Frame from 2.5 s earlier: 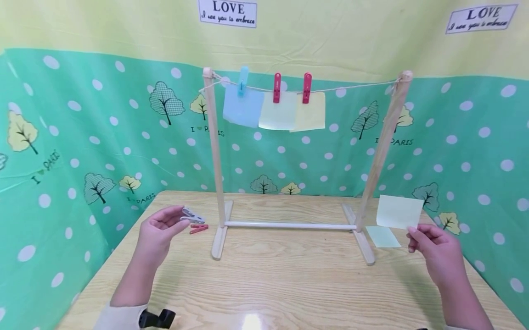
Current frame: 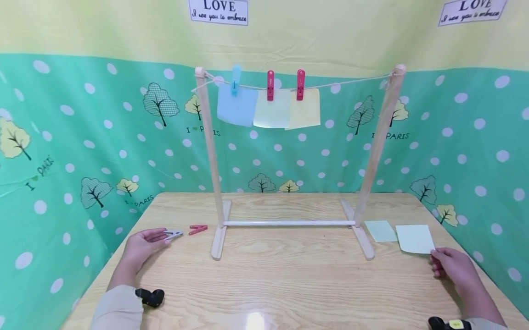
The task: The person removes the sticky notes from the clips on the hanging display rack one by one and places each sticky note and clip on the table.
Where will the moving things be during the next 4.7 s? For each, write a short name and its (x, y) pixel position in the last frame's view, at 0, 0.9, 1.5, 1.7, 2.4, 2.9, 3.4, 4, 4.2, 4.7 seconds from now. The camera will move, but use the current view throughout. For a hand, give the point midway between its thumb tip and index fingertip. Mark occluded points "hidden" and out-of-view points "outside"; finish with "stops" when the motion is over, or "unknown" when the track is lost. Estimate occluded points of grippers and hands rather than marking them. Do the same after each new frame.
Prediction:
pale green sticky note: (415, 239) (411, 233) (409, 229) (408, 229) (402, 233) stops
left hand: (163, 236) (163, 237) (164, 237) (164, 237) (164, 239) (162, 237) (162, 231) (171, 220) (176, 217) (191, 212)

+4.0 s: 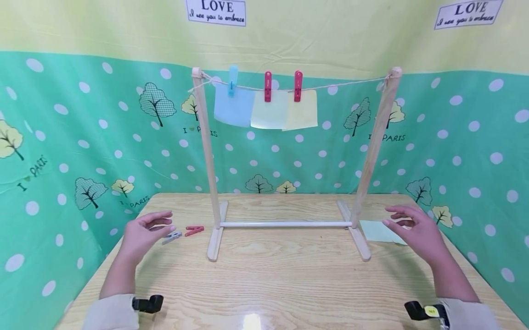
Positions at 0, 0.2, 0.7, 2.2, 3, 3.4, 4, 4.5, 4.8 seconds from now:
left hand: (167, 221) (173, 218) (187, 213) (244, 179) (262, 154) (269, 139) (283, 118) (293, 96) (296, 89)
right hand: (385, 216) (382, 212) (377, 202) (356, 174) (346, 161) (338, 155) (332, 143) (324, 131) (320, 126)

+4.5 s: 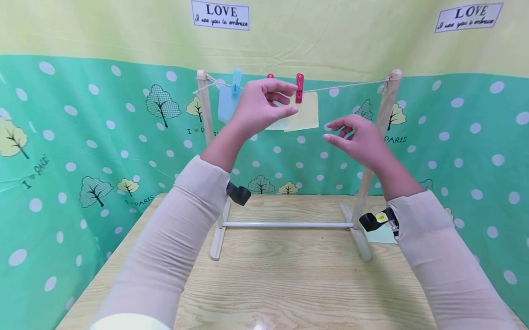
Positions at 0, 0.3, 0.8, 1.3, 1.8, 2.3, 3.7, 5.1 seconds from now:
red clothespin: (299, 88) (299, 88) (299, 86) (299, 90) (300, 91) (300, 93) (286, 88) (260, 140)
yellow sticky note: (304, 112) (304, 112) (303, 110) (302, 112) (302, 113) (303, 112) (308, 137) (317, 157)
left hand: (294, 98) (297, 90) (296, 85) (298, 82) (301, 83) (300, 92) (279, 84) (252, 137)
right hand: (325, 132) (321, 127) (313, 125) (311, 125) (313, 125) (315, 124) (323, 145) (335, 168)

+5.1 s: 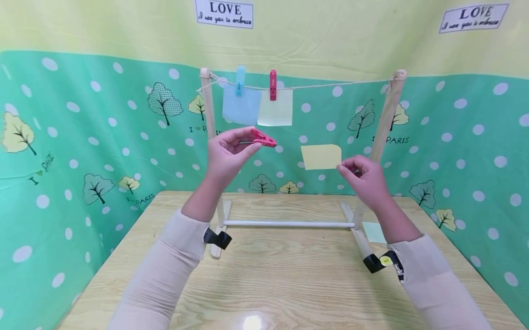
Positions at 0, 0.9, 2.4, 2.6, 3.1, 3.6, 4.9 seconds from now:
red clothespin: (264, 139) (242, 164) (209, 193) (202, 196) (187, 206) (170, 215) (149, 233)
yellow sticky note: (321, 157) (335, 173) (359, 193) (364, 194) (380, 198) (392, 207) (414, 230)
left hand: (255, 136) (232, 162) (195, 192) (189, 197) (175, 207) (159, 219) (137, 236)
right hand: (338, 168) (352, 187) (374, 208) (380, 211) (393, 218) (406, 228) (432, 249)

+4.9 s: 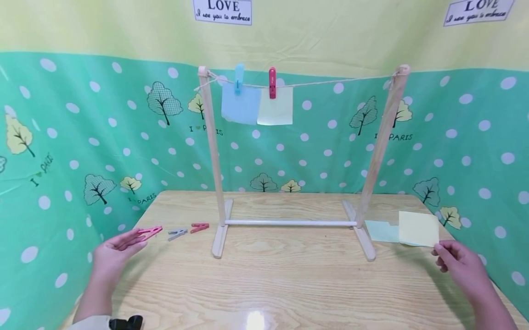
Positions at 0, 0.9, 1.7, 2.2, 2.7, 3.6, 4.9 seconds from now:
red clothespin: (150, 233) (146, 241) (154, 240) (155, 241) stops
yellow sticky note: (418, 229) (440, 241) hidden hidden (439, 239) (436, 240) (440, 243)
right hand: (436, 248) (460, 259) unknown

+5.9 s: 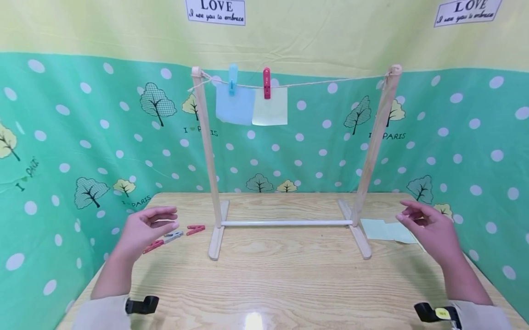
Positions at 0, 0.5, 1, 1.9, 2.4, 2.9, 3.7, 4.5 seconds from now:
left hand: (170, 219) (184, 214) (205, 210) (225, 187) (231, 163) (237, 140) (252, 103) (259, 93)
right hand: (400, 210) (384, 209) (364, 205) (338, 184) (322, 165) (306, 147) (289, 125) (281, 123)

